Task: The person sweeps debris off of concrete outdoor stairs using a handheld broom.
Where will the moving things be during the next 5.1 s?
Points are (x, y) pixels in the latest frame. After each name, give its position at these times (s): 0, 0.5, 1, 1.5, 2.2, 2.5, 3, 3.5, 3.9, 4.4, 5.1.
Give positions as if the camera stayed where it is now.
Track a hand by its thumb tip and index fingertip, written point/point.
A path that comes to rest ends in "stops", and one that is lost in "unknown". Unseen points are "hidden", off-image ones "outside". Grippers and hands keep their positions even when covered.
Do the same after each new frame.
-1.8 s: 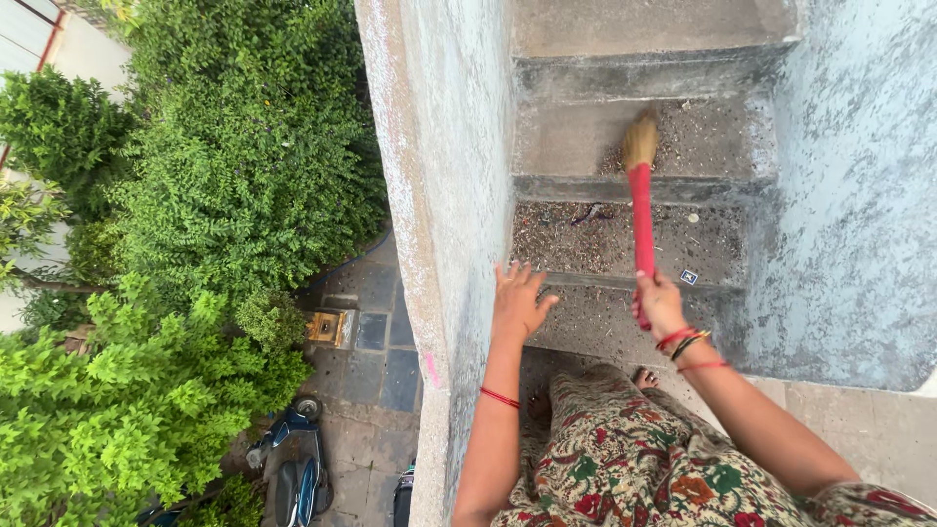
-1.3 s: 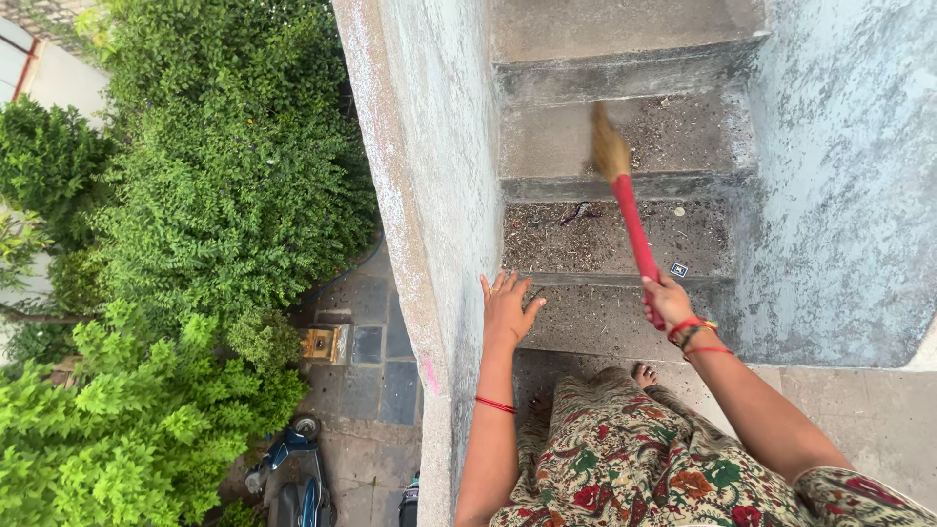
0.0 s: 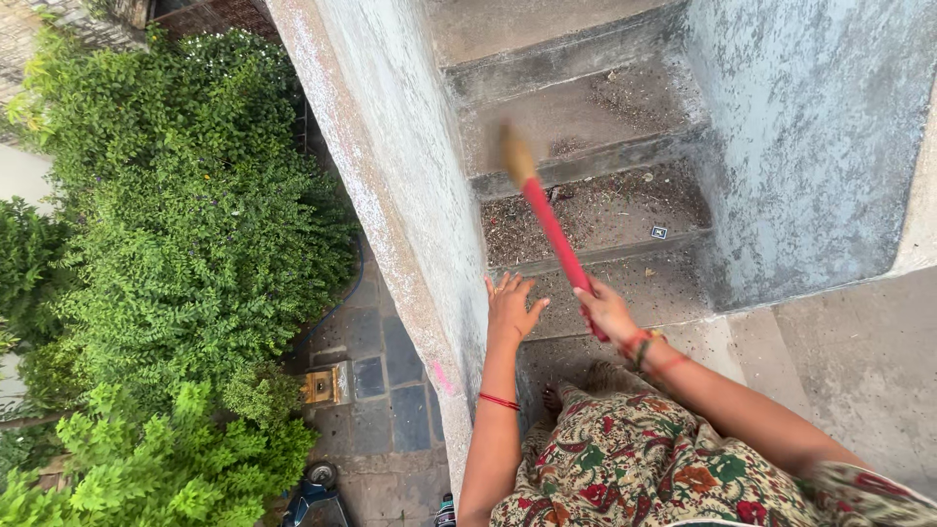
grass broom with red handle: (545, 215) (624, 225) (632, 205) (531, 218) (548, 169) (523, 155) (524, 168) (513, 189) (635, 141) (617, 164) (639, 169)
left hand: (548, 301)/(532, 281) (544, 304)/(527, 285) (544, 307)/(529, 288) (540, 306)/(526, 287) (543, 309)/(526, 293) (545, 307)/(526, 294) (551, 304)/(532, 292) (557, 304)/(538, 291) (555, 304)/(537, 290) (566, 298)/(549, 282) (571, 302)/(552, 287)
right hand: (578, 291)/(577, 278) (629, 308)/(631, 300) (630, 265)/(629, 271) (578, 272)/(577, 268) (558, 220)/(557, 223) (554, 198)/(552, 195) (554, 218)/(555, 212) (558, 238)/(556, 231) (633, 201)/(634, 200) (636, 223)/(636, 222) (652, 243)/(652, 241)

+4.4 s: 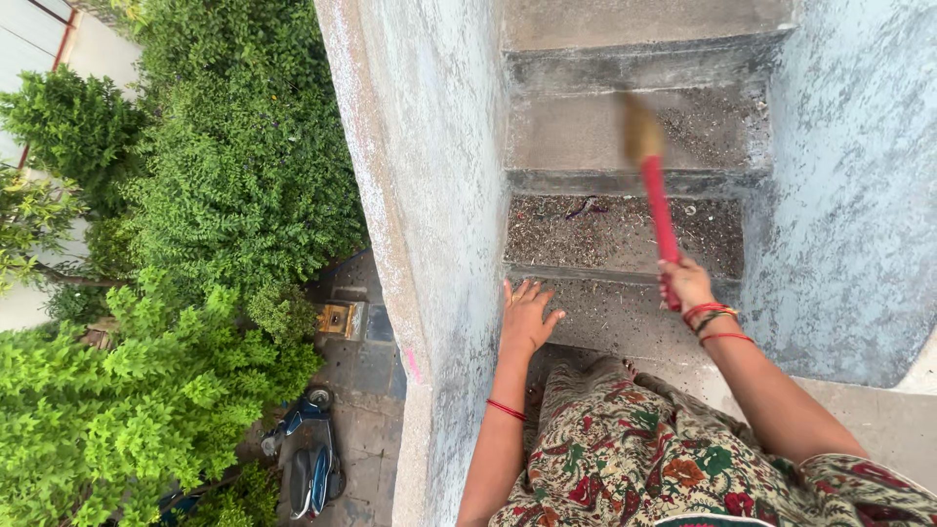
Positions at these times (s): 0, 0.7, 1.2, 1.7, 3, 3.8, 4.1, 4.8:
grass broom with red handle: (656, 189) (677, 201) (604, 179) (553, 184) (659, 238) (686, 187) (620, 189) (658, 184)
left hand: (562, 313)/(551, 291) (566, 317)/(553, 296) (556, 314)/(544, 295) (544, 321)/(531, 302) (630, 291)/(619, 268) (594, 272)/(587, 250) (583, 268)/(577, 246) (579, 267)/(574, 246)
right hand: (657, 256)/(658, 254) (666, 281)/(669, 278) (621, 248)/(628, 233) (582, 249)/(595, 221) (701, 341)/(718, 324) (677, 269)/(696, 248) (638, 260)/(654, 232) (666, 263)/(685, 238)

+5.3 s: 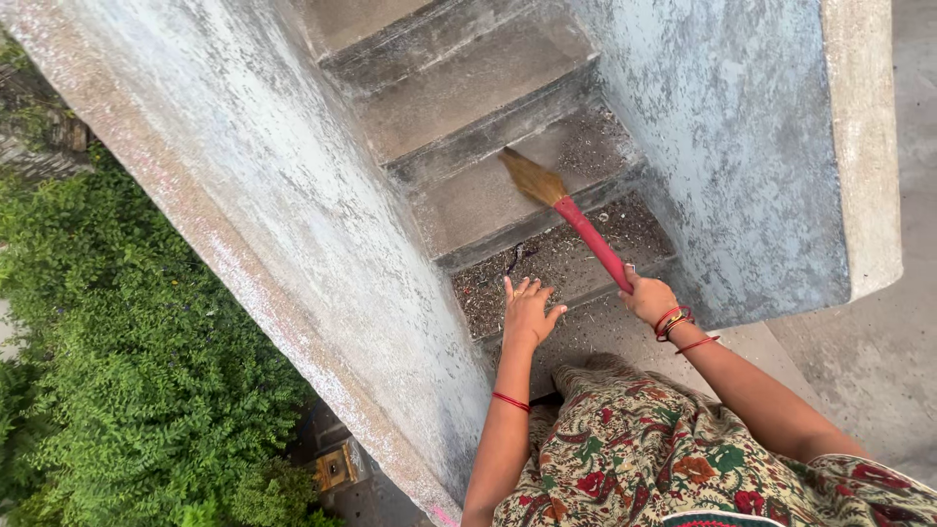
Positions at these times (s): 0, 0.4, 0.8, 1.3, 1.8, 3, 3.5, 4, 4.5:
grass broom with red handle: (574, 217) (665, 247) (663, 178) (671, 197) (666, 224) (674, 243) (682, 240) (664, 219) (635, 186)
left hand: (565, 307)/(551, 289) (571, 310)/(558, 292) (589, 316)/(575, 298) (592, 318)/(579, 299) (601, 322)/(588, 303) (598, 317)/(584, 299) (599, 320)/(586, 301) (593, 319)/(580, 301) (580, 311)/(566, 296)
right hand: (619, 293)/(625, 261) (703, 329)/(715, 302) (691, 261)/(704, 239) (704, 279)/(709, 270) (682, 299)/(692, 277) (720, 348)/(727, 306) (724, 350)/(729, 302) (684, 303)/(694, 268) (668, 258)/(671, 227)

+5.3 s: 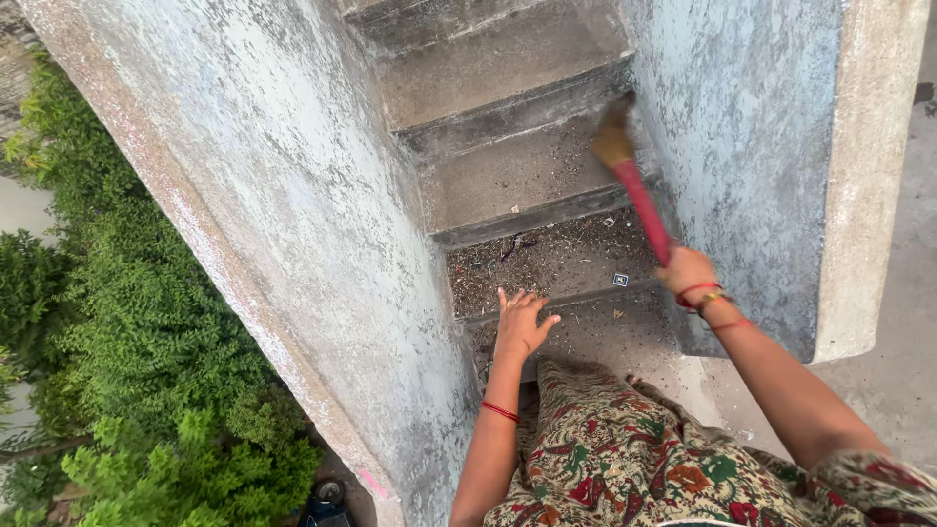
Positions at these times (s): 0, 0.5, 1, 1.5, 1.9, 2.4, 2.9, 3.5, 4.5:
grass broom with red handle: (635, 190) (647, 192) (595, 185) (631, 148) (619, 171) (659, 201) (648, 189) (672, 189) (623, 295)
right hand: (658, 271)/(668, 255) (673, 273)/(683, 250) (688, 249)/(672, 219) (711, 200)/(706, 172) (715, 206)/(704, 182) (725, 284)/(729, 256) (688, 270)/(697, 245) (696, 272)/(712, 242) (719, 388)/(710, 351)

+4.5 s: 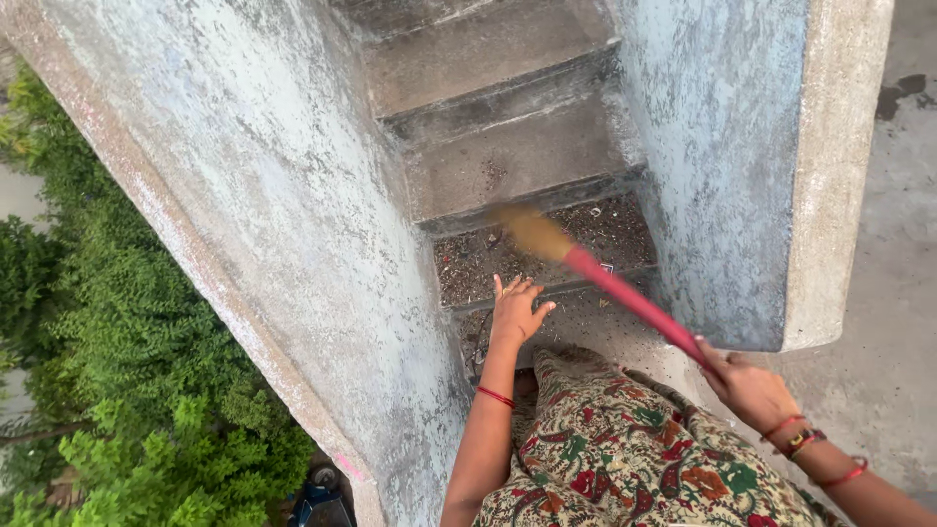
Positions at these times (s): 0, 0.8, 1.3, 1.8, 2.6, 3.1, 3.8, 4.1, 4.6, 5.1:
grass broom with red handle: (606, 281) (646, 192) (595, 201) (613, 195) (660, 177) (527, 206) (593, 331) (525, 284) (449, 264) (460, 245)
left hand: (553, 305)/(541, 288) (558, 306)/(543, 290) (564, 310)/(549, 296) (563, 311)/(547, 297) (541, 345)/(523, 333) (499, 367)/(483, 350) (464, 401)/(459, 381) (435, 404)/(439, 393) (428, 409)/(432, 400) (421, 410)/(419, 397)
right hand: (701, 372)/(692, 335) (664, 275)/(677, 260) (656, 274)/(661, 245) (668, 282)/(669, 249) (683, 267)/(699, 237) (565, 257)/(576, 241) (623, 411)/(639, 420) (565, 406)/(583, 373) (476, 319)/(486, 314) (466, 302)/(475, 300)

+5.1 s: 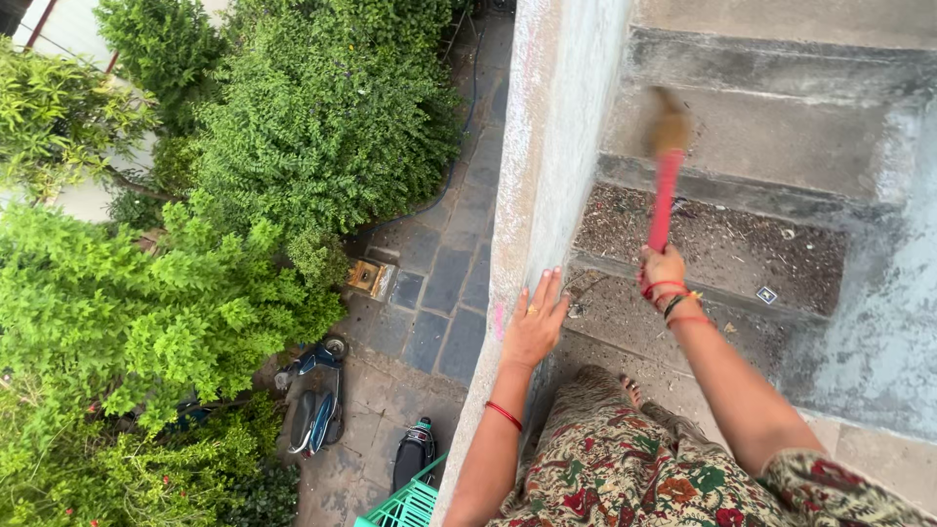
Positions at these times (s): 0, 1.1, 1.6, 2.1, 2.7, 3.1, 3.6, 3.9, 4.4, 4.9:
grass broom with red handle: (665, 183) (715, 180) (721, 188) (690, 212) (681, 238) (620, 204) (632, 196) (615, 176) (717, 214) (754, 249)
right hand: (635, 241)/(639, 245) (664, 242)/(671, 243) (663, 245)/(674, 243) (663, 285)/(666, 289) (648, 300)/(644, 308) (610, 276)/(613, 281) (618, 273)/(622, 281) (608, 265)/(628, 246) (658, 280)/(662, 285) (688, 311)/(689, 316)

